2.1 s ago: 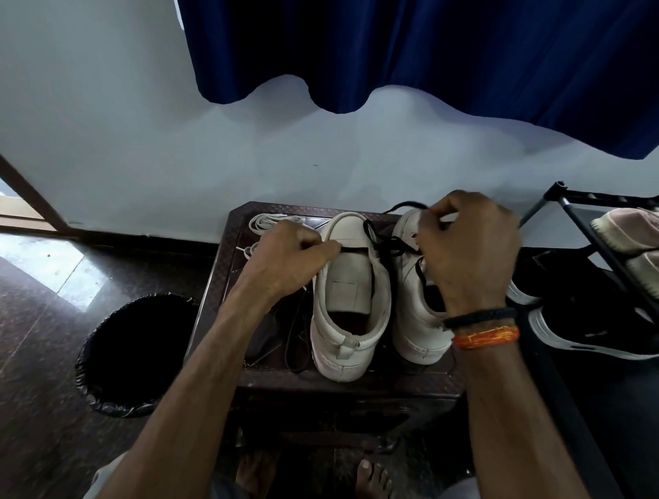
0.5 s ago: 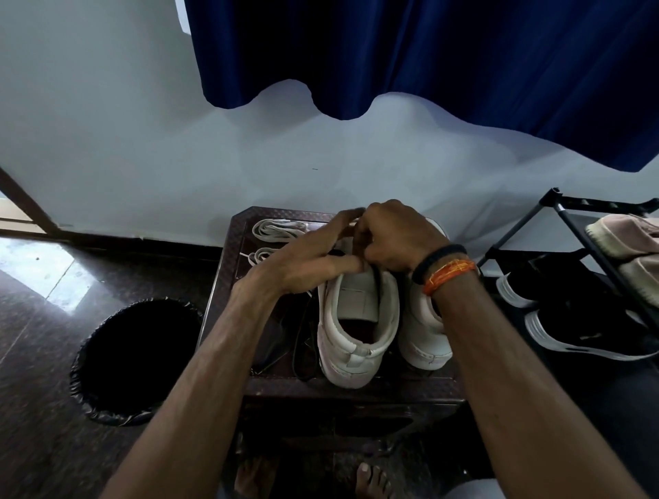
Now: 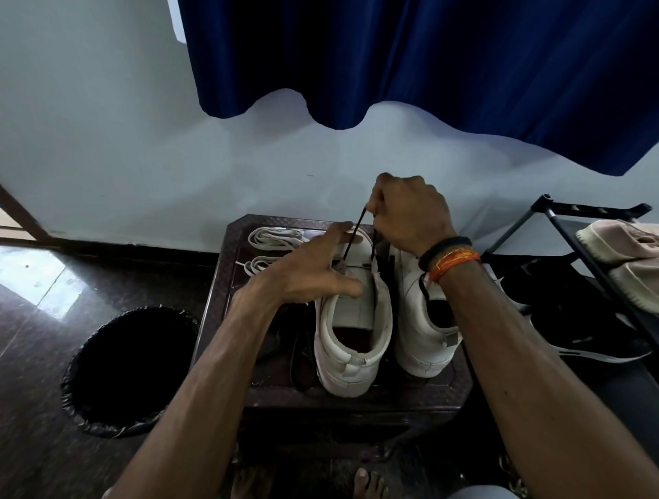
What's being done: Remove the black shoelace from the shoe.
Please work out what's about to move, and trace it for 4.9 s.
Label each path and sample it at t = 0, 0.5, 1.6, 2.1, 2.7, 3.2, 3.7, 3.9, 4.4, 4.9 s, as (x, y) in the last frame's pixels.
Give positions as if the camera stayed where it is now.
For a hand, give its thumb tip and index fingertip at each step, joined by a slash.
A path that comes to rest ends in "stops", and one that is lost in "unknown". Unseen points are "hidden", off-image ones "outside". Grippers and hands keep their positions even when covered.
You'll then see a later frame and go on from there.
black shoelace: (359, 222) (343, 184) (352, 215) (345, 166) (344, 216) (357, 215) (338, 180) (329, 190) (316, 197) (348, 203)
left hand: (364, 294)/(361, 231) (375, 237)/(364, 229) (360, 266)/(353, 233) (357, 227)/(367, 231) (340, 211)/(352, 227) (356, 276)/(363, 249) (361, 239)/(361, 226) (342, 207)/(352, 227) (339, 207)/(352, 217) (357, 280)/(361, 240)
right hand: (378, 206)/(377, 200) (369, 149)/(364, 153) (348, 230)/(363, 241) (338, 161)/(345, 172) (334, 255)/(360, 263) (365, 231)/(365, 244) (345, 158)/(343, 165) (330, 176)/(333, 185) (340, 242)/(358, 239) (372, 195)/(364, 203)

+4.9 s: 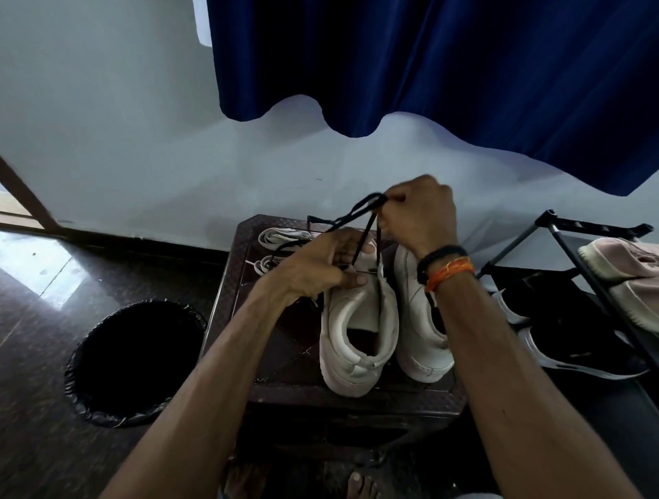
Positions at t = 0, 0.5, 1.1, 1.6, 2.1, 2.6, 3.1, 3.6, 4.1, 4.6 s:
black shoelace: (358, 209) (348, 194) (324, 204) (334, 211) (362, 200) (337, 215) (333, 214) (328, 214) (334, 216) (337, 207)
left hand: (363, 284)/(369, 245) (355, 223)/(362, 235) (348, 218)/(358, 225) (367, 281)/(364, 236) (379, 283)/(371, 247) (351, 230)/(362, 238) (348, 229)/(358, 238) (347, 227)/(354, 230) (355, 226)/(362, 229) (348, 213)/(359, 212)
right hand: (383, 202)/(374, 210) (366, 186)/(357, 194) (354, 249)/(367, 249) (374, 248)/(365, 252) (384, 194)/(368, 196) (353, 230)/(358, 217) (361, 248)/(359, 244) (353, 250)/(357, 254) (361, 250)/(370, 256) (360, 242)/(361, 242)

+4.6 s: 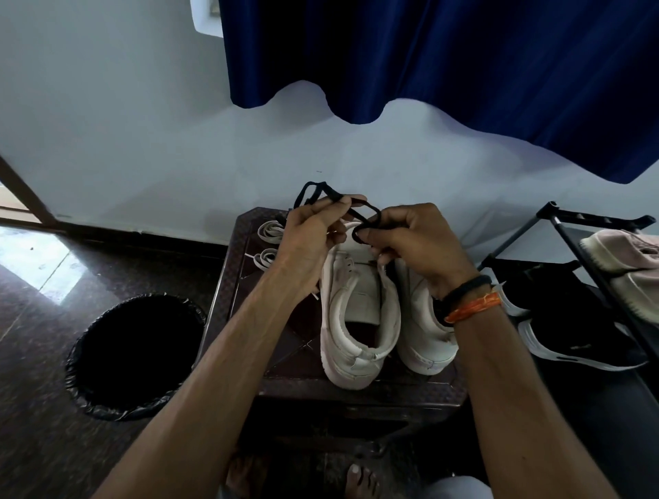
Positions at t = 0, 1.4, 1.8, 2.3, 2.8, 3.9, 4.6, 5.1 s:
black shoelace: (338, 199) (377, 217) (371, 216) (361, 231) (407, 226) (535, 90) outside (651, 151)
left hand: (348, 204)/(360, 203) (359, 227)/(362, 216) (365, 239)/(357, 226) (370, 251)/(394, 199) (385, 216)/(382, 234) unknown
right hand: (361, 234)/(362, 234) (375, 229)/(373, 229) (370, 222)/(369, 229) (375, 249)/(366, 253) (443, 234)/(422, 239) (433, 287)/(423, 308) (483, 296)/(483, 225) unknown

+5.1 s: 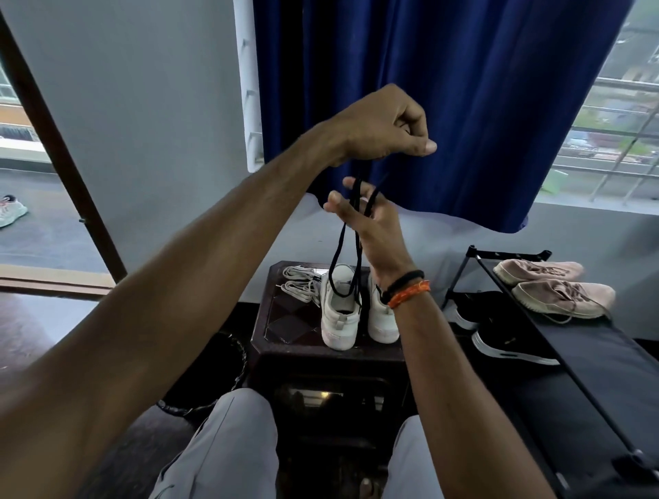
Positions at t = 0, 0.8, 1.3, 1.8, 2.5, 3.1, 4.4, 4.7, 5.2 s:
black shoelace: (356, 211) (337, 247) (347, 286) (357, 289) (367, 280) (353, 303) (317, 321) (315, 334) (317, 353)
left hand: (427, 149)/(411, 155) (303, 229)/(302, 246) (343, 252)/(356, 267) (348, 257)/(365, 271) (361, 277)/(373, 288) (340, 292)/(342, 323) (313, 327)/(322, 337) (312, 328)/(311, 320) (313, 333)/(310, 312)
right hand: (332, 196)/(345, 185) (380, 238)/(368, 260) (351, 248)/(345, 274) (355, 249)/(339, 268) (377, 260)/(361, 277) (374, 290)/(364, 295) (325, 315)/(317, 331) (318, 327)/(303, 333) (312, 337)/(301, 343)

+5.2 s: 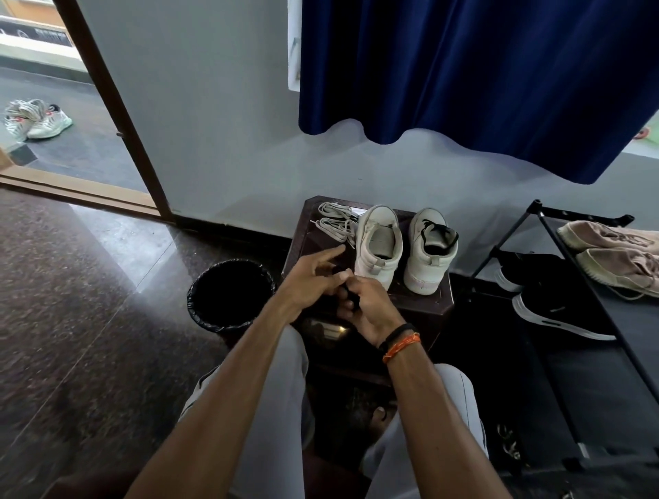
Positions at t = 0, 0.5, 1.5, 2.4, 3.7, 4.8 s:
black shoelace: (350, 295) (337, 284) (308, 244) (313, 244) stops
black shoelace: (436, 230) (436, 230) (436, 230) (436, 230) (421, 223) (445, 229)
left hand: (348, 275)/(347, 252) (330, 273)/(331, 264) (312, 248)/(310, 239) (376, 221)/(376, 215) (354, 129)/(350, 140) (419, 245)/(427, 233)
right hand: (346, 279)/(334, 283) (333, 260)/(320, 271) (343, 262)/(334, 274) (438, 243)/(434, 239) (443, 243)/(444, 243) (540, 241)/(533, 238)

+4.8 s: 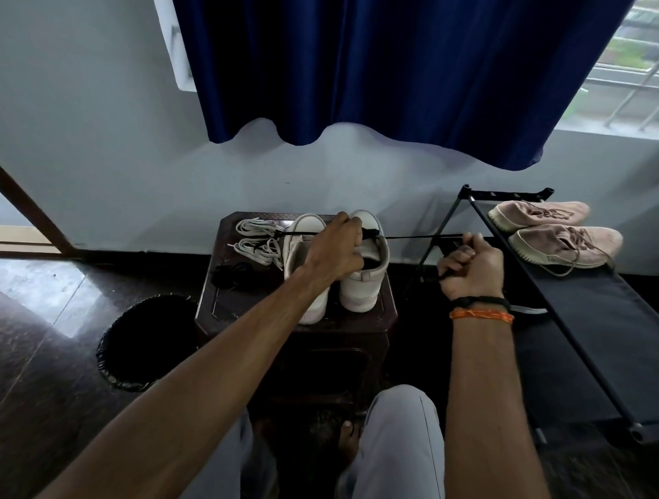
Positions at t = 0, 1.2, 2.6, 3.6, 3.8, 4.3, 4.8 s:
black shoelace: (376, 236) (368, 233) (361, 231) (353, 231) (353, 233) (359, 234) (358, 231)
left hand: (351, 259)/(356, 245) (374, 239)/(376, 237) (336, 220)/(333, 204) (302, 188)/(300, 193) (319, 212)/(313, 217) (338, 224)/(330, 208) (352, 245)/(337, 248)
right hand: (472, 237)/(465, 237) (376, 245)/(379, 227) (375, 238)/(383, 225) (383, 236)/(386, 237) (377, 240)/(378, 224) (368, 244)/(370, 239) (366, 236)/(363, 233)

